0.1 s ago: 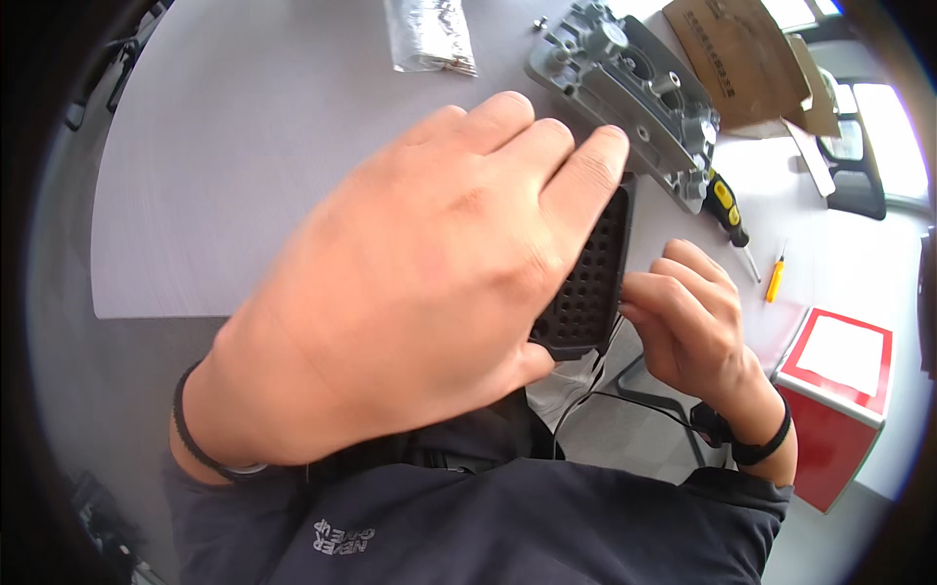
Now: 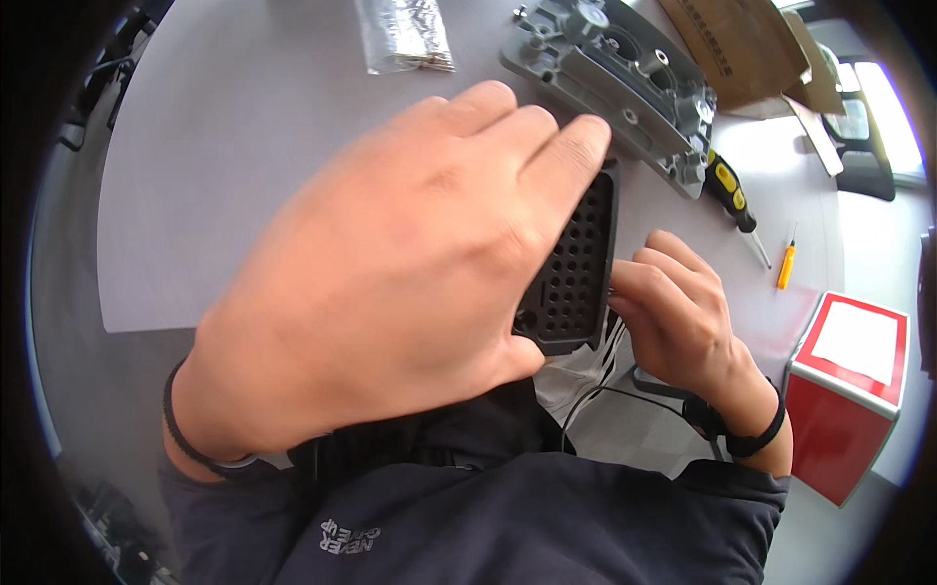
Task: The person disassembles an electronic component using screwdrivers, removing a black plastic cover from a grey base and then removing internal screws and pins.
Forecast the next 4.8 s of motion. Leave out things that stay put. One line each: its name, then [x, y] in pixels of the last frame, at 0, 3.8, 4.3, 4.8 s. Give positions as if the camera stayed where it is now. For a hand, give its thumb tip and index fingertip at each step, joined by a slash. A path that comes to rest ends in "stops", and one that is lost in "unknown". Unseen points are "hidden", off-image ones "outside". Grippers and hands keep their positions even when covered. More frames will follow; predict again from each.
black plastic connector with green seal: [571, 266] hidden hidden [551, 278]
right hand: [605, 303]/[605, 279] [591, 311]/[576, 288] [594, 322]/[581, 300] [583, 324]/[574, 301]

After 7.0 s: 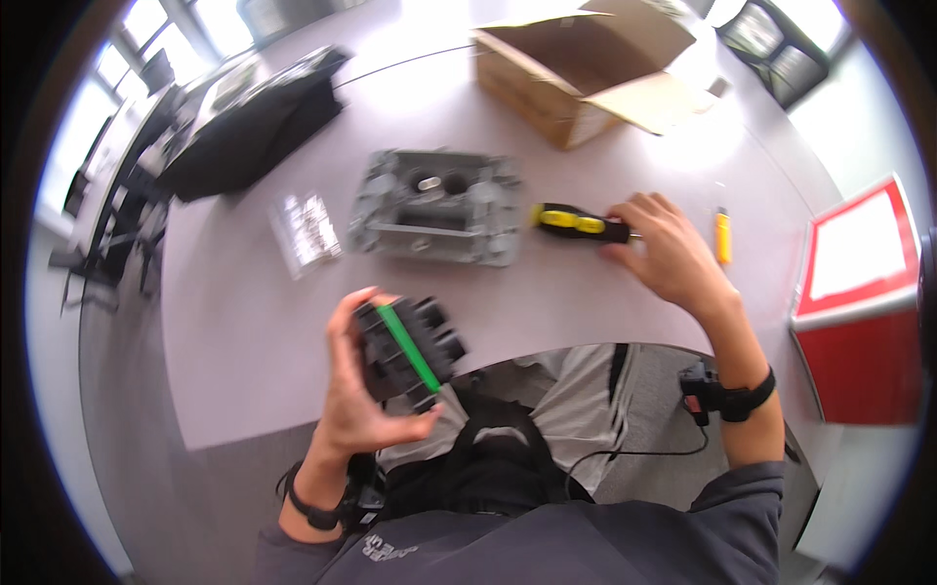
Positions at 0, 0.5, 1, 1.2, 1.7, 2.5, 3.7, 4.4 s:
black plastic connector with green seal: [407, 348] [427, 357] [428, 356] [424, 359] [439, 360] [441, 364] [431, 361] [431, 364]
large black and yellow screwdriver: [608, 230] [750, 223] [679, 213] [635, 234] [640, 277] [583, 325] [621, 284] [615, 297]
left hand: [434, 411]/[367, 288] [448, 423]/[393, 289] [447, 436]/[397, 274] [474, 423]/[381, 275] [505, 425]/[384, 280] [507, 415]/[384, 283] [487, 408]/[385, 287] [490, 410]/[387, 285]
right hand: [614, 251]/[619, 217] [834, 149]/[690, 107] [819, 95]/[633, 20] [820, 129]/[609, 29] [835, 199]/[635, 65] [527, 295]/[538, 178] unknown

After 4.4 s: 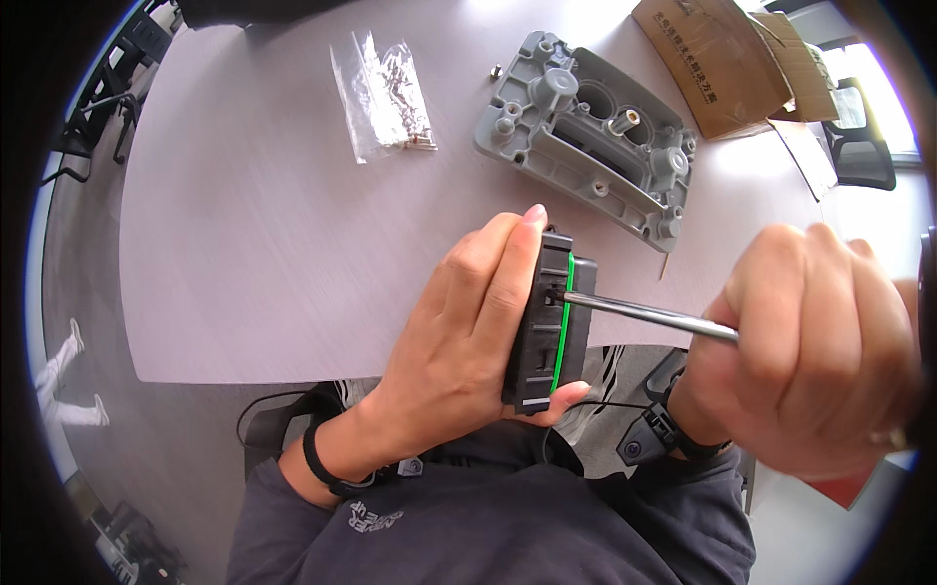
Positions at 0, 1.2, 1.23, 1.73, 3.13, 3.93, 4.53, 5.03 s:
black plastic connector with green seal: [553, 322] [542, 313] [543, 314] [543, 315] [543, 318] [551, 312] [544, 311] [533, 301]
large black and yellow screwdriver: [791, 348] [768, 438] [768, 442] [757, 432] [759, 427] [758, 426] outside [835, 422]
left hand: [590, 380]/[532, 215] [578, 379]/[522, 212] [579, 379]/[524, 212] [576, 387]/[516, 212] [576, 390]/[521, 215] [584, 386]/[525, 210] [572, 359]/[528, 210] [563, 360]/[515, 206]

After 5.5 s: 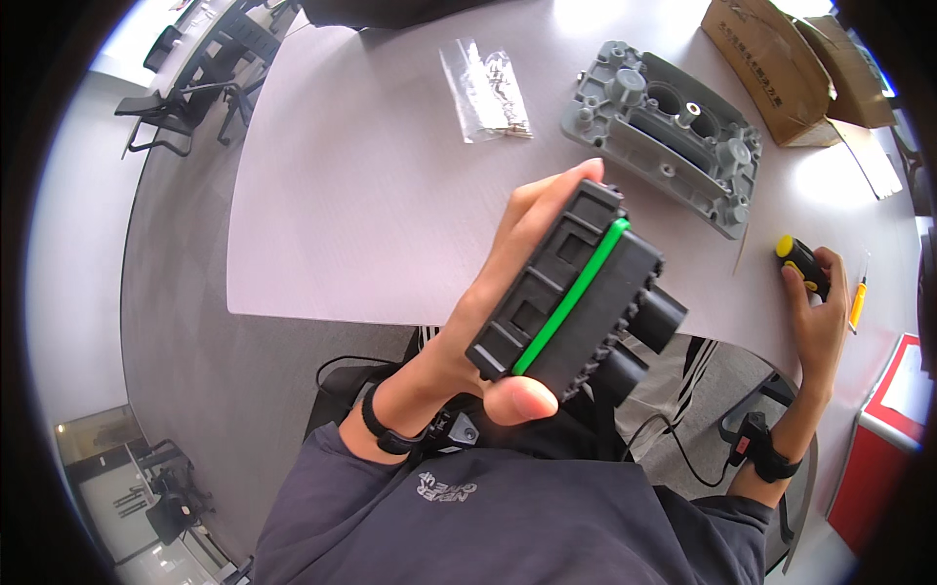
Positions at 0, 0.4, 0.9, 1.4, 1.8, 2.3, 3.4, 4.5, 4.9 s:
black plastic connector with green seal: [577, 298] [571, 306] [557, 302] [558, 318] [527, 299] [567, 332] [543, 273] [558, 299] [559, 301]
wooden toothpick: [739, 250] [739, 250] [739, 250] [739, 250] [739, 250] hidden [653, 336] [650, 391] [662, 384]
left hand: [543, 430]/[578, 181] [510, 392]/[596, 197] [493, 357]/[601, 210] [465, 429]/[590, 192] [464, 398]/[550, 173] [500, 397]/[588, 223] [440, 207]/[606, 223] [519, 261]/[617, 247] [531, 290]/[620, 254]
right hand: [785, 264]/[810, 253] [800, 251]/[826, 244] [804, 252]/[826, 240] [799, 258]/[825, 241] [783, 258]/[790, 237] [760, 263]/[755, 259] [615, 326]/[654, 309] [610, 330]/[633, 354] [610, 329]/[638, 341]

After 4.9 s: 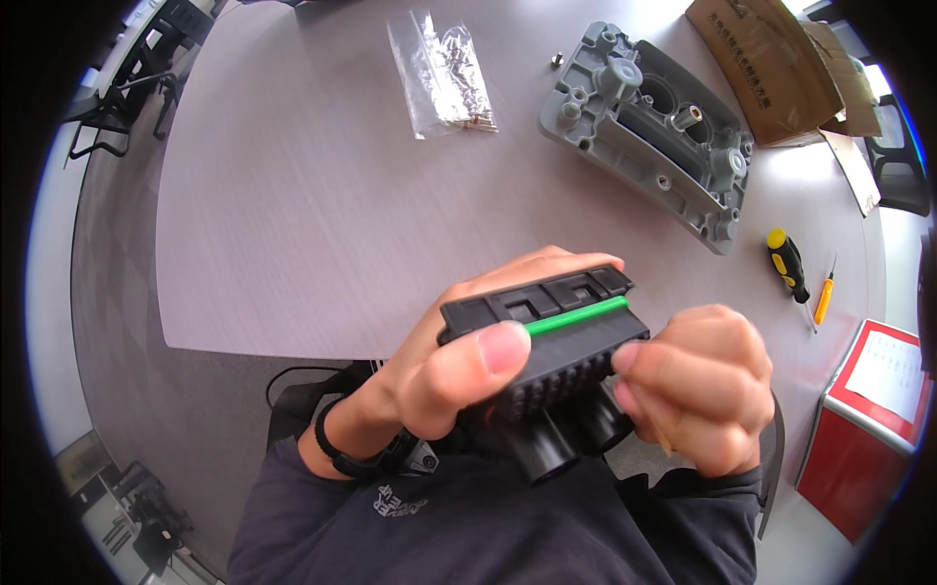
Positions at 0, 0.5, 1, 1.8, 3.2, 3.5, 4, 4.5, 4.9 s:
black plastic connector with green seal: [545, 348] [555, 363] [552, 368] [554, 372] [599, 334] [634, 316] [629, 314] [628, 316] hidden
wooden toothpick: [654, 427] [623, 394] [647, 415] [636, 422] [659, 384] [673, 331] [658, 313] stops
left hand: [520, 354]/[607, 279] [512, 381]/[609, 286] [503, 383]/[611, 288] [503, 391]/[616, 300] [576, 502]/[600, 213] [628, 474]/[619, 202] [621, 388]/[623, 206] [616, 377]/[625, 214] unknown
right hand: [602, 376]/[639, 399] [622, 442]/[638, 434] [632, 512]/[679, 474] [594, 490]/[650, 460] [604, 406]/[662, 409] [640, 333]/[687, 327] [666, 331]/[684, 311] [664, 333]/[680, 324] [666, 327]/[685, 320]

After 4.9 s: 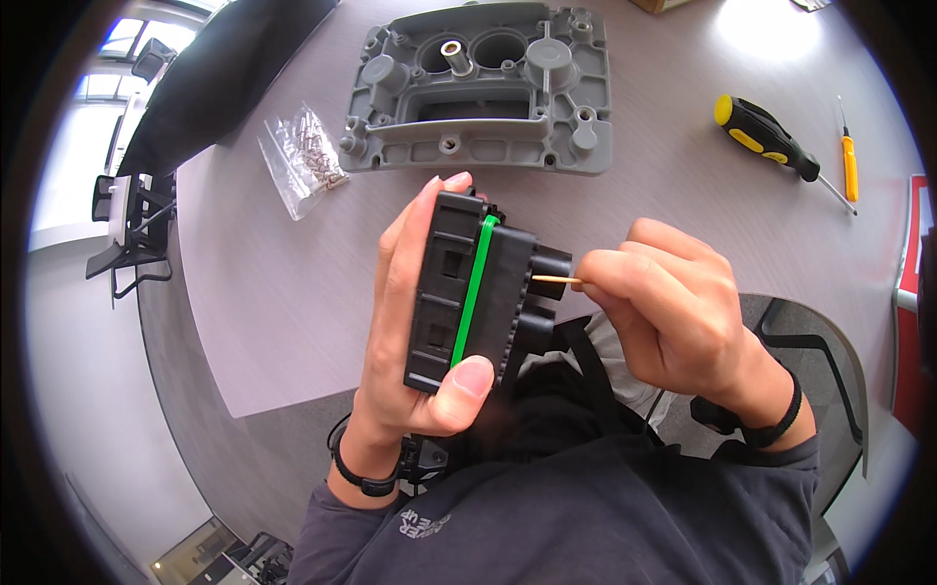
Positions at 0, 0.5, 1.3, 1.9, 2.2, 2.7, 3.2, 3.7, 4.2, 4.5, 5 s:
black plastic connector with green seal: hidden hidden [483, 302] [478, 300] [474, 292] [461, 257] [423, 283] [436, 259] [432, 259] [445, 250] [441, 254]
large black and yellow screwdriver: [794, 156] [794, 156] [794, 156] [794, 156] [794, 156] [794, 156] [778, 149] hidden [90, 379] [55, 332] [48, 300]
wooden toothpick: [565, 279] [556, 281] [556, 287] [560, 285] [552, 280] [508, 256] [494, 248] [480, 239] [497, 238] [512, 229] [507, 239]
right hand: [591, 287]/[589, 275] [577, 288]/[573, 274] [579, 292]/[564, 279] [579, 296]/[569, 284] [574, 297]/[566, 280] [539, 284]/[571, 286] [483, 270]/[508, 274] [501, 265]/[524, 266] [520, 257]/[528, 254] [526, 247]/[530, 247] [520, 247]/[531, 240]

